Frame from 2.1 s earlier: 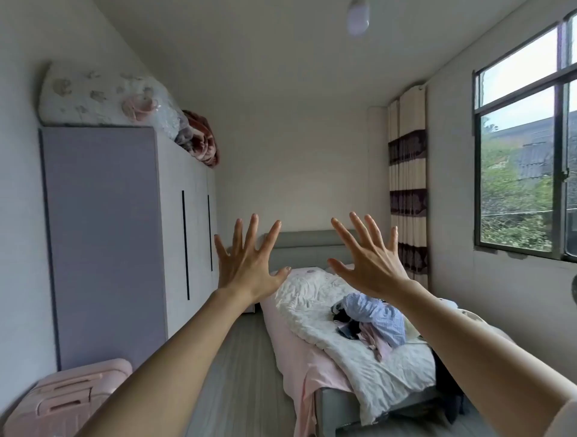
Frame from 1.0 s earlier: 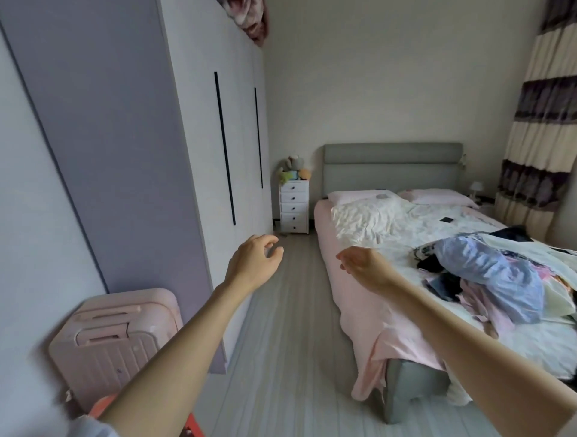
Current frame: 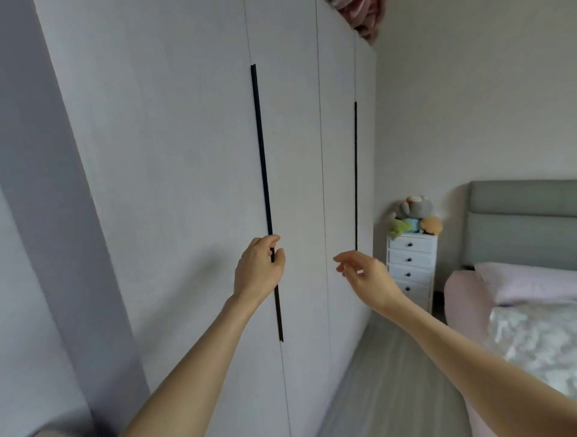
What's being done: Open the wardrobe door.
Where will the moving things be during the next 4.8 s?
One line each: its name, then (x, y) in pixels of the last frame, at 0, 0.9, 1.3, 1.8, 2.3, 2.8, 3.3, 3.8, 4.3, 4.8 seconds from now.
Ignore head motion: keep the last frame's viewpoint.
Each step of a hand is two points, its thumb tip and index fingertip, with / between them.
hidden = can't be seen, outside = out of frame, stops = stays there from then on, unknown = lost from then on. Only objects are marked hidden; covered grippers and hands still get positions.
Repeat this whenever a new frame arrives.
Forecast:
wardrobe door with long black handle: (180, 216) (176, 222) (202, 217) (265, 247) (204, 348) (179, 309) stops
plain wardrobe door without handle: (295, 207) (295, 207) (295, 207) (295, 207) (295, 207) (295, 207) (295, 207) (326, 144) (378, 167) (395, 175)
left hand: (278, 250)/(279, 236) (269, 207)/(264, 211) (284, 211)/(286, 216) (348, 232)/(351, 234) (365, 393)/(330, 352) (351, 311)/(324, 302) (279, 202)/(260, 189) (297, 178)/(294, 155) (369, 175)/(373, 151) (407, 176)/(417, 151)
right hand: (346, 263)/(332, 259) (277, 215)/(268, 200) (286, 226)/(273, 207) (351, 245)/(330, 235) (364, 372)/(344, 361) (318, 299)/(300, 308) (307, 210)/(291, 205) (312, 196)/(300, 183) (380, 193)/(364, 180) (417, 189)/(413, 172)

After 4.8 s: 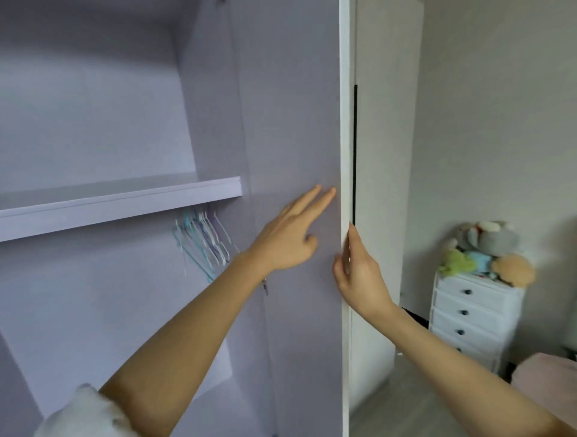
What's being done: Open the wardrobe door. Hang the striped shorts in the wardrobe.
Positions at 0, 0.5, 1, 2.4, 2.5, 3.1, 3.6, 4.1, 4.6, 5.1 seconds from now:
plain wardrobe door without handle: (299, 225) (313, 216) (249, 256) stops
blue striped shorts: hidden hidden hidden hidden hidden hidden hidden outside (120, 406) (146, 350)
left hand: (309, 232)/(333, 185) (345, 223)/(360, 185) (131, 393)/(131, 369) unknown
right hand: (339, 256)/(337, 222) (385, 248)/(379, 220) (191, 398)/(181, 390) unknown

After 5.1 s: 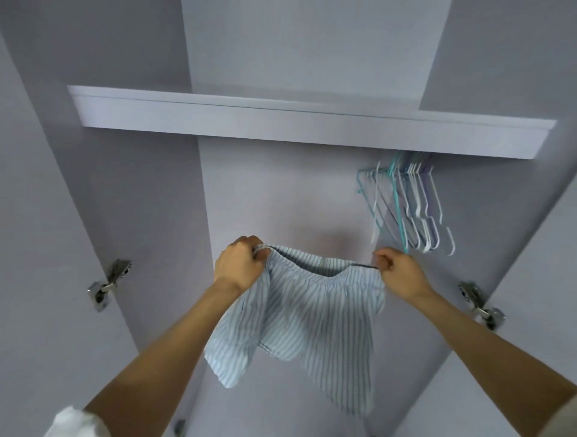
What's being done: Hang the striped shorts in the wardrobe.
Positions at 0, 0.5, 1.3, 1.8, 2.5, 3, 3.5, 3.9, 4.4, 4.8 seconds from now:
blue striped shorts: (302, 315) (281, 288) (285, 311) (288, 321) (291, 331) (259, 393) (257, 347) (261, 353) (255, 375) (269, 354)
white wire hanger: (375, 203) (373, 202) (383, 188) (384, 201) (362, 239) (328, 300) (273, 285) (288, 304) (275, 316) (276, 305)
left hand: (263, 248)/(262, 250) (276, 217)/(278, 220) (275, 244)/(281, 245) (288, 248)/(294, 250) (290, 263)/(289, 265) (261, 307)/(250, 317) (246, 306)/(253, 303) (174, 322)/(193, 310) (204, 293)/(192, 281) (191, 323)/(196, 325)
right hand: (383, 261)/(373, 257) (366, 213)/(364, 214) (388, 201)/(382, 207) (404, 207)/(397, 210) (383, 281)/(383, 279) (357, 291)/(351, 306) (302, 270)/(316, 293) (315, 269)/(313, 281) (282, 279)/(279, 288) (288, 274)/(285, 281)

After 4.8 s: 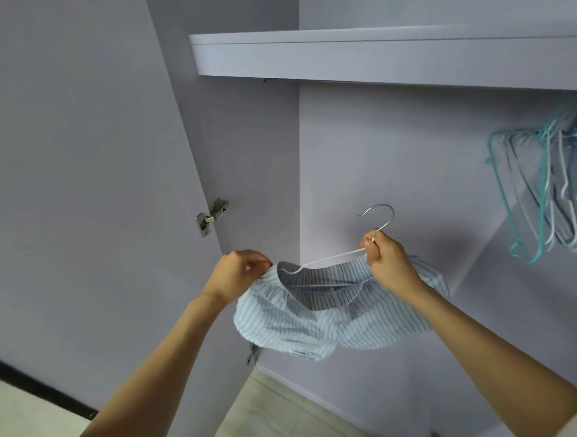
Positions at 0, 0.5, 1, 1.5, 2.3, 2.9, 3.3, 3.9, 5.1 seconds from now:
blue striped shorts: (334, 314) (334, 324) (338, 313) (314, 320) (316, 308) (306, 303) (341, 287) (294, 207) (252, 175)
white wire hanger: (347, 268) (348, 273) (349, 271) (329, 271) (295, 255) (304, 257) (319, 206) (295, 137) (272, 124)
left hand: (267, 264)/(271, 268) (286, 254)/(279, 257) (283, 256)/(279, 260) (281, 261)/(284, 268) (234, 255)/(241, 254) (254, 249)/(259, 242) (264, 205)/(265, 187) (244, 126)/(235, 78) (213, 230)/(211, 201)
right hand: (367, 240)/(363, 247) (369, 244)/(366, 254) (366, 249)/(364, 255) (351, 260)/(349, 251) (429, 274)/(417, 259) (393, 264)/(390, 264) (382, 233)/(386, 235) (322, 171)/(324, 163) (258, 242)/(252, 238)

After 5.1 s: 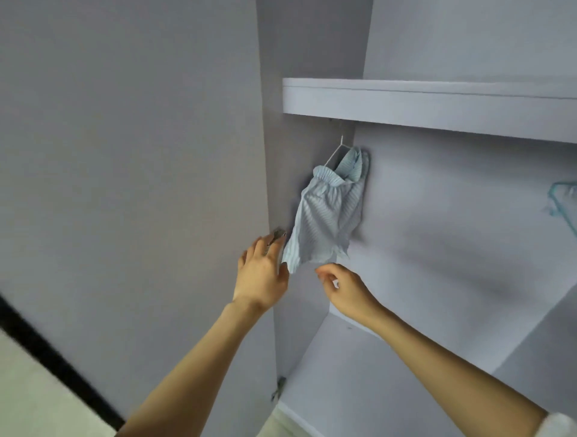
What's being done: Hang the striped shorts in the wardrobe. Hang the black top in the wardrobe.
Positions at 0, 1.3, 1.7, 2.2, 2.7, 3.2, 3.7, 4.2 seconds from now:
black short-sleeved top: hidden hidden hidden hidden hidden outside outside (398, 357)

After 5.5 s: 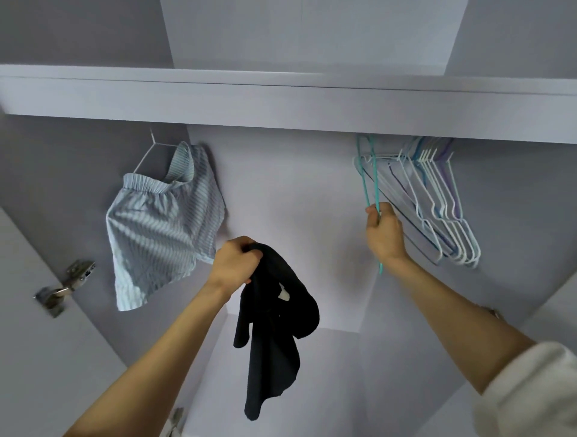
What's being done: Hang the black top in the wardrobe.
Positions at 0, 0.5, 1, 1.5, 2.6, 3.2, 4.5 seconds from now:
black short-sleeved top: (275, 320) (227, 380) (165, 400) (145, 421) (180, 375) (177, 399) (166, 398)
teal plastic hanger: (371, 194) (318, 323) (221, 328) (184, 257) (193, 305) (196, 315) (152, 325)
left hand: (254, 253)/(264, 253) (217, 299)/(222, 301) (157, 319)/(163, 316) (133, 335)/(146, 329) (52, 368)/(63, 341) (60, 374)/(70, 351) (88, 333)/(97, 324)
right hand: (375, 212)/(370, 211) (319, 285)/(319, 288) (279, 291)/(276, 302) (251, 268)/(249, 272) (262, 259)/(263, 254) (245, 273)/(247, 273) (280, 310)/(274, 304)

